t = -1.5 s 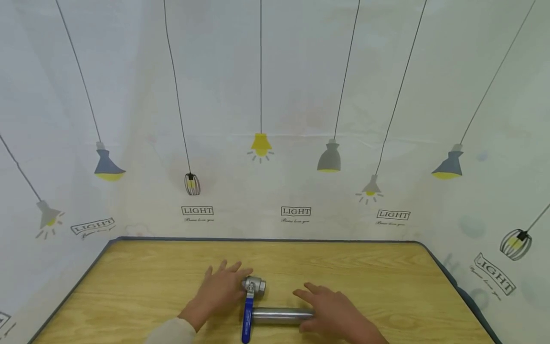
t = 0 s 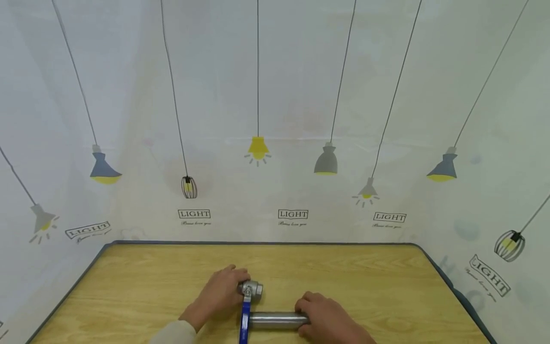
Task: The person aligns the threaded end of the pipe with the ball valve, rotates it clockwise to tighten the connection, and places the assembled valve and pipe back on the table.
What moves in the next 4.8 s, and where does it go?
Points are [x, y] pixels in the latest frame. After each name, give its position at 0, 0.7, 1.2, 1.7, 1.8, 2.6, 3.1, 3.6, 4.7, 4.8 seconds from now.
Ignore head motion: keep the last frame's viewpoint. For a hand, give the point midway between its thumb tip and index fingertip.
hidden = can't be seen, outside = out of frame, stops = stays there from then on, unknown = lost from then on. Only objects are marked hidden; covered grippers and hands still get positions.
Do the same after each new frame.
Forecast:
ball valve with blue handle: [249, 293] [250, 286] [248, 282] [250, 278] [251, 277] [252, 268] [254, 264] [255, 260] [252, 263] [252, 264]
threaded steel pipe: [280, 320] [282, 304] [289, 284] [295, 266] [298, 261] [312, 252] [318, 251] [315, 253] [302, 259] [302, 260]
left hand: [249, 284] [252, 280] [248, 271] [251, 268] [252, 267] [254, 257] stops
right hand: [297, 316] [291, 293] [300, 269] [311, 252] [314, 249] [331, 242] [336, 243] [333, 246] [319, 250] [319, 250]

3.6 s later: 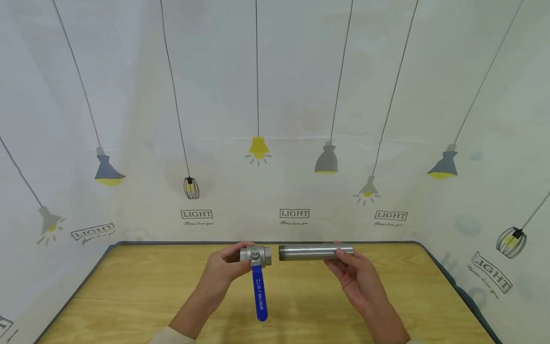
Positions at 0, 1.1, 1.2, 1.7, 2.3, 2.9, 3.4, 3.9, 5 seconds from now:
threaded steel pipe: [315, 251] [304, 258] [303, 259] [303, 259] [303, 260] [302, 261] stops
right hand: [334, 245] [320, 249] [320, 249] [319, 251] [322, 251] [320, 253] [320, 254] [317, 251] [314, 253]

